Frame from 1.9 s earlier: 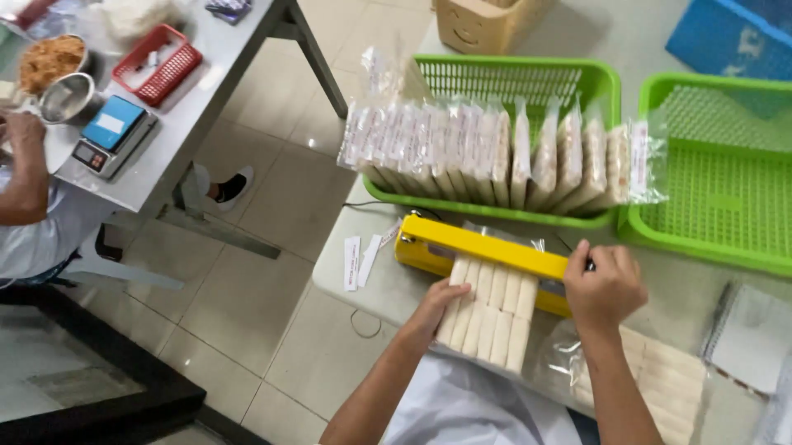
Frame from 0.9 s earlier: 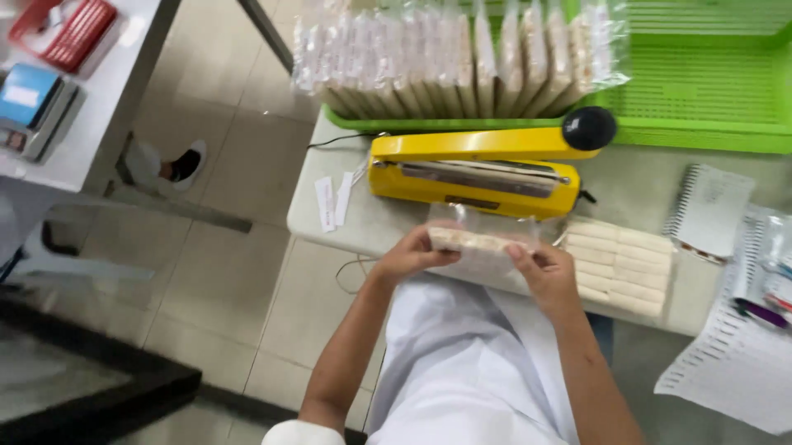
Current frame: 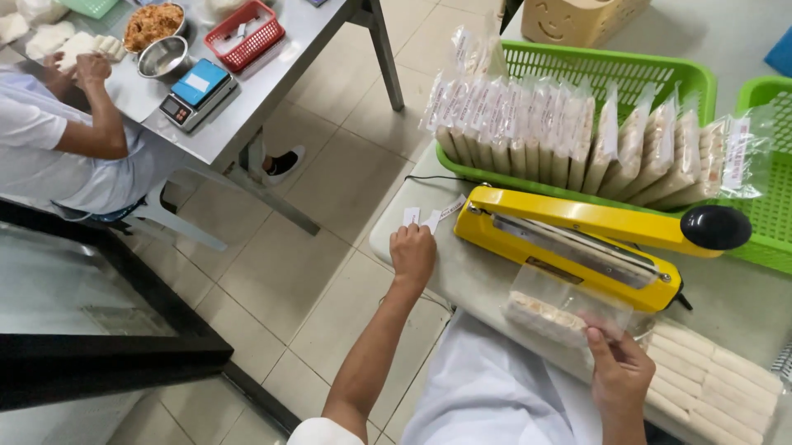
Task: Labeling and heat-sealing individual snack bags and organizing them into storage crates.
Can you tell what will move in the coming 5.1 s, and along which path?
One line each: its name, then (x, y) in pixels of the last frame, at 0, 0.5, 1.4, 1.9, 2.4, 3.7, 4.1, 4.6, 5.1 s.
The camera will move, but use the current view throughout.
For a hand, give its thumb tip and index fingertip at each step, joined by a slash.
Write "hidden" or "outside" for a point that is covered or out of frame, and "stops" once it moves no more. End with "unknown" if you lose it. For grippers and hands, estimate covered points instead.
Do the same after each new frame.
clear bag of spring rolls: (559, 315) (560, 314) (552, 309) (545, 309) (544, 310) (540, 312) (538, 311) (539, 310) (567, 321)
white paper label strip: (412, 219) (429, 231) (501, 245) (552, 281) (565, 283) (572, 285) (567, 291) (567, 286) (596, 319)
left hand: (419, 237)/(424, 241) (435, 227)/(434, 227) (484, 249)/(483, 239) (532, 272)/(537, 272) (543, 270)/(540, 271) (552, 268)/(551, 266) (545, 270)/(538, 267) (542, 269)/(538, 269) (586, 318)/(577, 299)
right hand: (589, 333)/(591, 319) (589, 329)/(590, 319) (587, 316)/(587, 312) (584, 323)/(582, 317) (583, 325)/(581, 318) (579, 311)/(575, 308) (577, 317)/(575, 313) stops

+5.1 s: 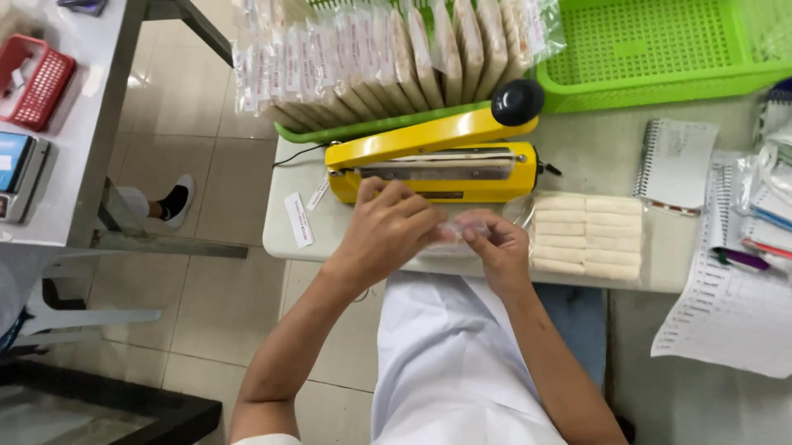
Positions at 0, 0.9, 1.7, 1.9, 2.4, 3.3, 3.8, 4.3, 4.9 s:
clear bag of spring rolls: (450, 237) (443, 238) (453, 234) (454, 227) (443, 223) stops
white paper label strip: (450, 230) (445, 233) (448, 190) (443, 168) (438, 162) (439, 163) (442, 165) hidden hidden
left hand: (453, 230)/(440, 216) (431, 226)/(426, 225) (449, 224)/(443, 211) (438, 182)/(440, 187) (427, 175)/(440, 179) (429, 180)/(441, 189) stops
right hand: (462, 230)/(463, 222) (483, 217)/(470, 222) (492, 171)/(490, 182) (485, 144)/(493, 157) (478, 94)/(492, 93) (503, 118)/(513, 125) (504, 111)/(517, 124) (506, 119)/(520, 132) (507, 120)/(521, 133)

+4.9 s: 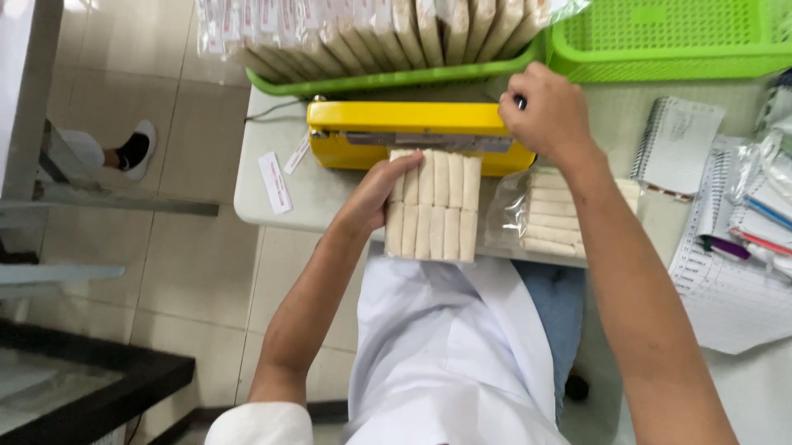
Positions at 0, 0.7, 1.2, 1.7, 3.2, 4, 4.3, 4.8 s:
yellow heat sealer with lever arm: (418, 117) (411, 123) (415, 124) (427, 92) (427, 92) (427, 92) (427, 92) (419, 112)
clear bag of spring rolls: (433, 205) (425, 200) (426, 194) (364, 83) hidden hidden hidden hidden
clear bag of spring rolls: (559, 213) (559, 213) (559, 213) (559, 213) (470, 222) (447, 195) (433, 180) (433, 189)
left hand: (422, 156)/(433, 166) (421, 149)/(423, 168) (424, 155)/(425, 165) (360, 93)/(337, 106) (452, 219)/(459, 211) (424, 176)/(424, 170) (404, 162)/(409, 162) (405, 158)/(407, 157)
right hand: (507, 96)/(520, 112) (506, 112)/(522, 123) (515, 94)/(527, 116) (591, 62)/(584, 52) (490, 235)/(487, 212) (548, 94)/(504, 115) outside (517, 91)/(529, 97)

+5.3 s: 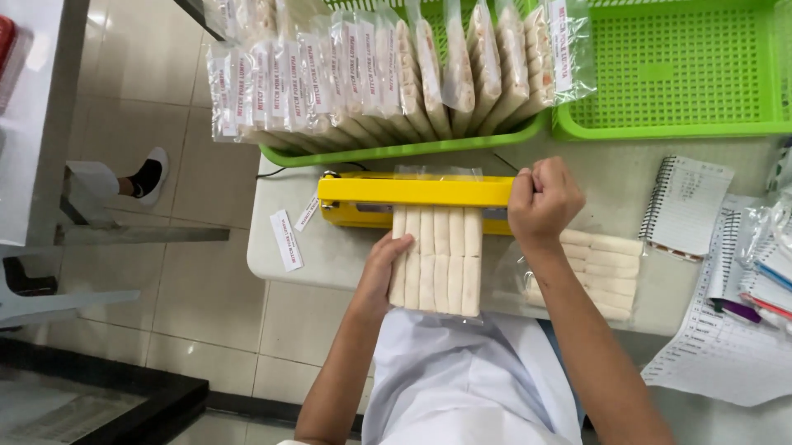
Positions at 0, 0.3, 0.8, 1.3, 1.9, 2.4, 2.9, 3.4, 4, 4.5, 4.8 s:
clear bag of spring rolls: (436, 257) (436, 261) (448, 272) (453, 285) (452, 282) (441, 291) (439, 295) (439, 294) (438, 294) (452, 302) (447, 301)
white paper label strip: (286, 240) (286, 240) (286, 240) (286, 240) (313, 220) (282, 256) (405, 310) (443, 304) (443, 311) (455, 317) (449, 307)
left hand: (415, 232)/(411, 225) (414, 239)/(415, 225) (421, 278)/(426, 247) (305, 236)/(304, 228) (302, 206)/(287, 195) (277, 255)/(262, 245) (370, 295)/(369, 296) (415, 289)/(415, 284) (436, 280)/(439, 286) (440, 308)/(441, 295) (427, 309)/(444, 295)
right hand: (529, 171)/(538, 195) (528, 169)/(537, 194) (502, 264)/(507, 252) (479, 294)/(491, 303) (479, 292)/(485, 298) (469, 289)/(470, 282) (467, 297)/(467, 286) (465, 297)/(464, 285) (465, 293)/(463, 280) (469, 291)/(466, 276) (473, 294)/(466, 277)

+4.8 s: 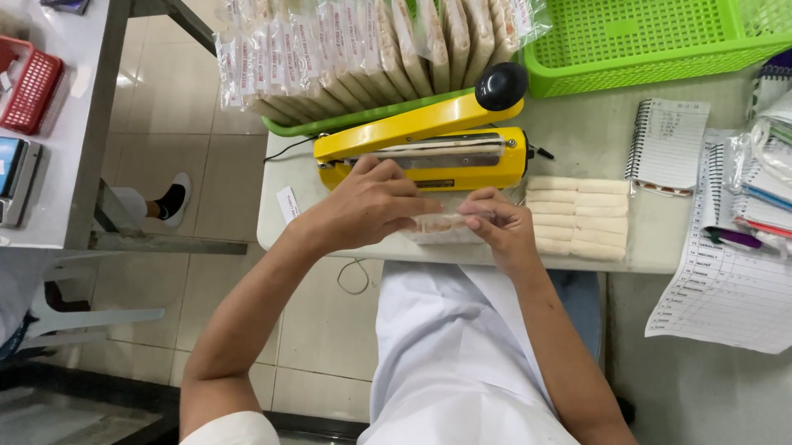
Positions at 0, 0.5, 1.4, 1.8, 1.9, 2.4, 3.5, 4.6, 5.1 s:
yellow heat sealer with lever arm: (418, 126) (418, 126) (416, 133) (415, 135) (416, 147) (411, 141) (415, 127) stops
clear bag of spring rolls: (441, 224) (443, 228) (439, 216) (438, 210) (438, 219) (433, 215) outside hidden hidden
clear bag of spring rolls: (577, 216) (577, 216) (577, 216) (577, 216) (577, 216) (577, 216) (588, 230) (478, 233) (478, 230)
white paper label strip: (439, 220) (433, 226) (417, 152) (418, 133) (419, 140) (422, 140) hidden hidden hidden
left hand: (421, 228)/(435, 211) (418, 238)/(421, 207) (418, 181)/(430, 184) (425, 175)/(425, 185) (425, 175)/(424, 185) (425, 180)/(421, 182) outside (452, 228)/(464, 216) (462, 232)/(463, 215)
right hand: (465, 220)/(460, 211) (483, 204)/(465, 210) (471, 86)/(497, 100) (494, 112)/(510, 125) (497, 110)/(508, 125) (493, 94)/(503, 120) (555, 218)/(574, 202) (511, 221)/(499, 215) (526, 151)/(520, 164)

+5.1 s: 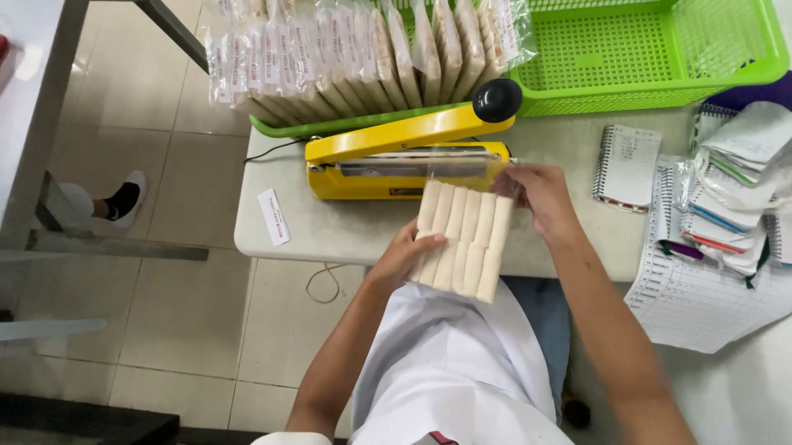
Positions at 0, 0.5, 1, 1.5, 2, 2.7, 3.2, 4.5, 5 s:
yellow heat sealer with lever arm: (406, 135) (408, 131) (404, 153) (401, 155) (406, 136) stops
clear bag of spring rolls: (462, 239) (427, 206) (428, 207) (427, 209) (431, 216) (438, 235) (442, 232) (439, 233) (430, 238)
white paper label strip: (273, 216) (273, 216) (273, 216) (273, 216) (273, 216) (273, 216) (278, 211) (275, 191) (410, 219)
left hand: (448, 239)/(447, 224) (409, 207)/(405, 200) (414, 204)/(414, 194) (414, 208)/(411, 195) (421, 233)/(417, 197) (269, 217)/(263, 193) (277, 210)/(268, 206) (271, 195)/(275, 191) (399, 213)/(402, 212)
right hand: (507, 167)/(502, 178) (473, 67)/(491, 86) (493, 127)/(495, 145) (489, 127)/(494, 142) (495, 165)/(505, 154) (466, 239)/(466, 230) (468, 235)/(468, 225) (473, 231)/(467, 222) (463, 235)/(463, 228)

